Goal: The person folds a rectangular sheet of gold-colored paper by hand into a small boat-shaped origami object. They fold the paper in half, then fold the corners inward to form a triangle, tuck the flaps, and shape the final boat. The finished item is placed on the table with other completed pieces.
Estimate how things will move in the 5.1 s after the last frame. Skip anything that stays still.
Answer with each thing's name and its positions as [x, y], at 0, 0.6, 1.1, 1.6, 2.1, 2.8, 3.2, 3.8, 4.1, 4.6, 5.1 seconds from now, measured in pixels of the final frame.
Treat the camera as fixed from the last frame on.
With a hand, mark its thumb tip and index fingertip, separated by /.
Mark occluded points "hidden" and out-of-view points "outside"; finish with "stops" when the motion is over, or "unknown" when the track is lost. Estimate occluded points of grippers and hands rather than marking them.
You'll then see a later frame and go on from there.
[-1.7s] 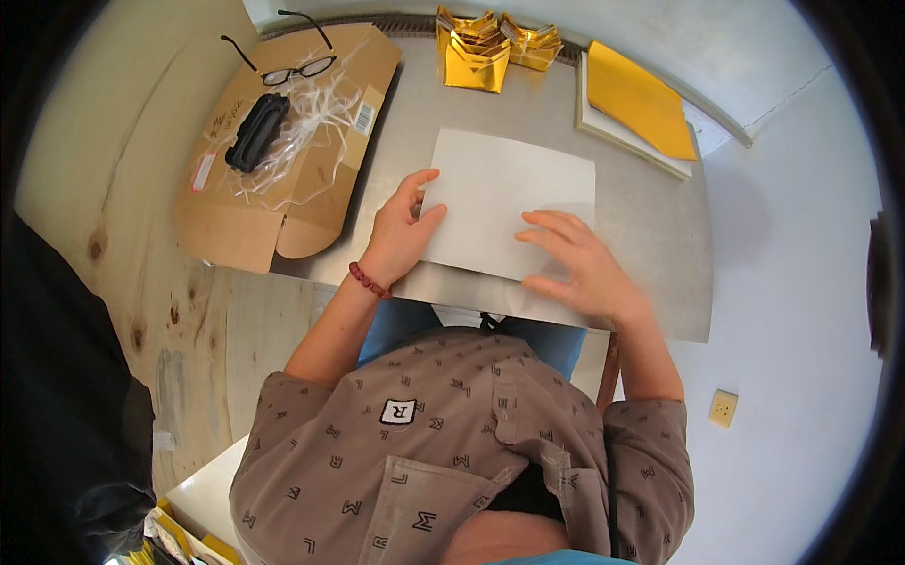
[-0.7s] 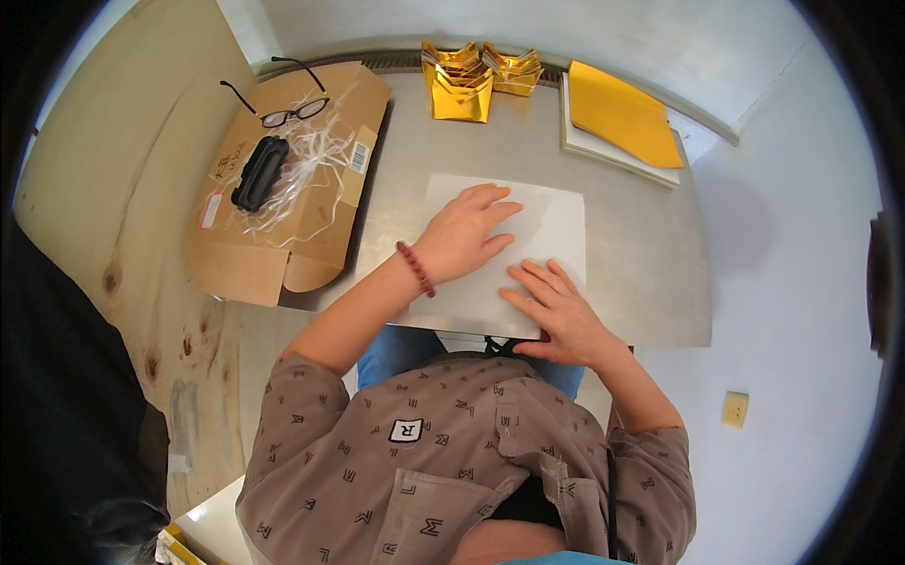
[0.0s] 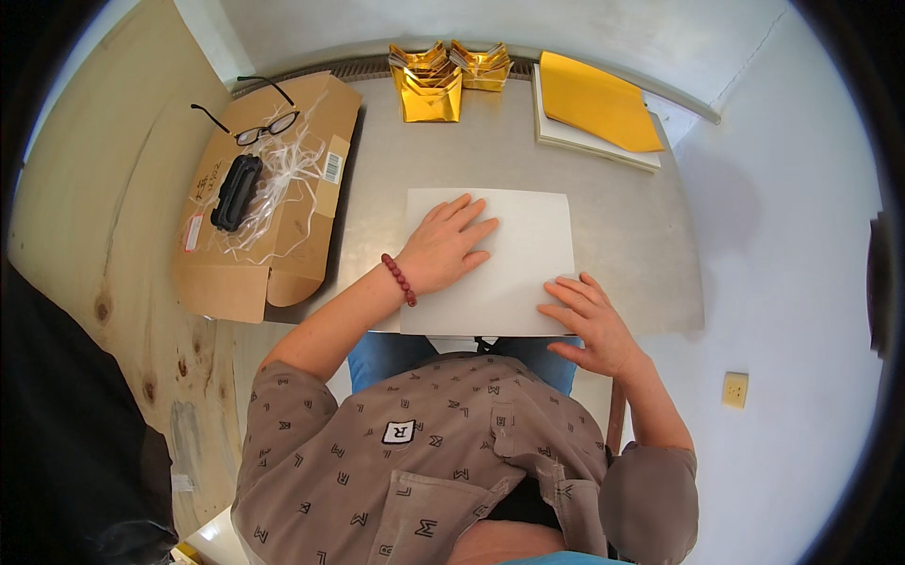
gold foil paper sheet with white back: [488, 261] [488, 261] [489, 264] [493, 274] [490, 277] [490, 273] [495, 272] [505, 266] [501, 270] [500, 274] [501, 285]
left hand: [479, 255]/[494, 221] [480, 257]/[493, 223] [479, 258]/[494, 224] [476, 275]/[492, 252] [466, 289]/[489, 258] [421, 208]/[433, 195] [468, 232]/[476, 198] [512, 229]/[505, 199] [532, 219]/[528, 188] [530, 214]/[533, 202] [528, 218]/[529, 214]
right hand: [558, 344]/[543, 308] [558, 342]/[544, 309] [565, 333]/[554, 311] [571, 280]/[571, 271] [561, 262]/[565, 258] [562, 261]/[563, 231] [563, 251]/[564, 238] [573, 214]/[579, 184] [564, 216]/[566, 200] [560, 226]/[568, 218] [559, 232]/[570, 225]

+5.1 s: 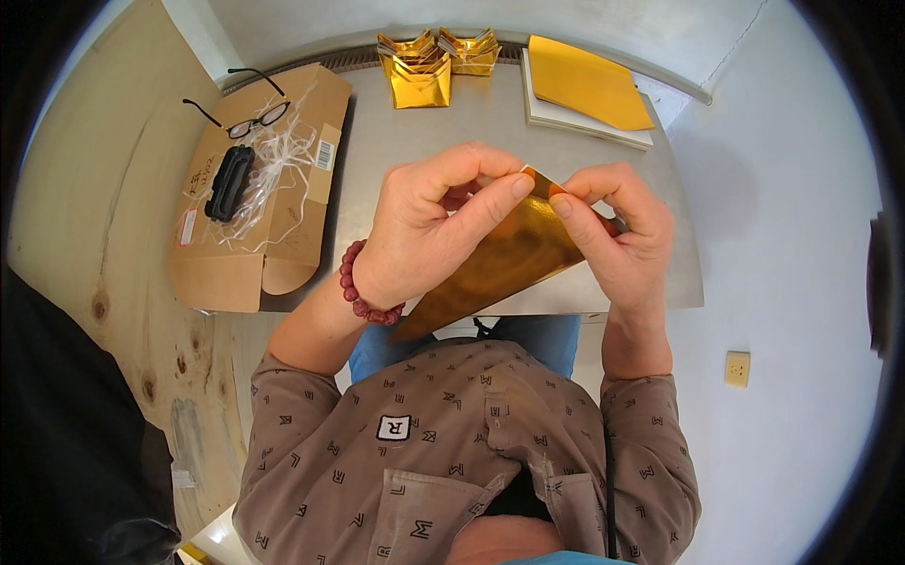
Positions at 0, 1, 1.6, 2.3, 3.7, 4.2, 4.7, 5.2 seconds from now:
gold foil paper sheet with white back: [495, 257] [504, 232] [509, 232] [511, 240] [520, 261] [523, 205] stops
left hand: [520, 187]/[520, 184] [476, 135]/[478, 139] [469, 140]/[466, 142] [501, 159]/[493, 157] [533, 192]/[531, 185] [465, 198]/[465, 195] [455, 200]/[454, 197] [452, 197]/[449, 197]
right hand: [551, 201]/[562, 194] [568, 182]/[570, 172] [580, 152]/[577, 175] [609, 146]/[613, 129] [569, 173]/[570, 164] [625, 133]/[624, 124] [643, 126]/[640, 119] [641, 127]/[636, 122]

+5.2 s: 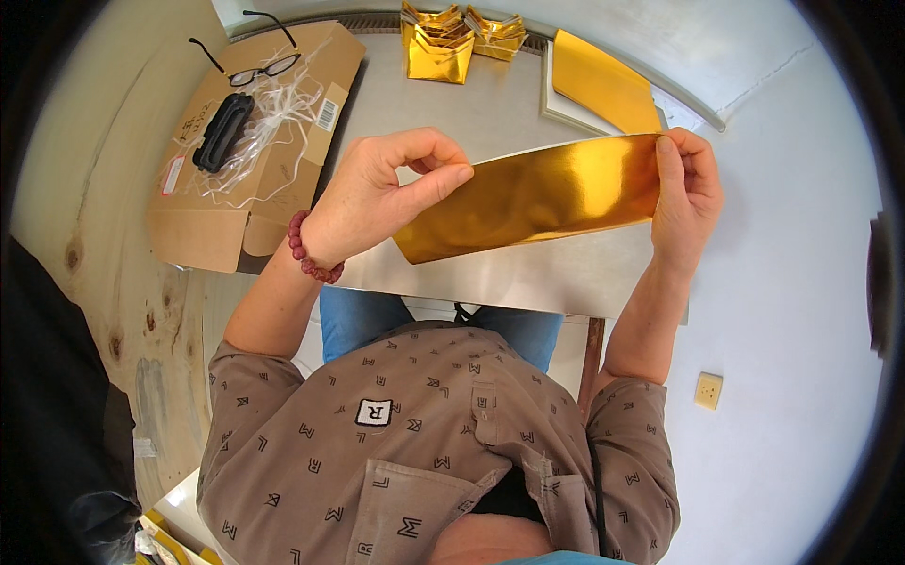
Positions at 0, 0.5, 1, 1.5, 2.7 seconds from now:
gold foil paper sheet with white back: [534, 195] [538, 194] [521, 202] [495, 209] [501, 211]
left hand: [462, 176]/[458, 175] [454, 170]/[447, 167] [445, 169]/[438, 170] [442, 178]/[430, 178] [475, 200]/[483, 199]
right hand: [665, 141]/[661, 136] [681, 149]/[676, 147] [638, 167]/[631, 168] [574, 185]/[571, 186] [561, 192]/[559, 184]

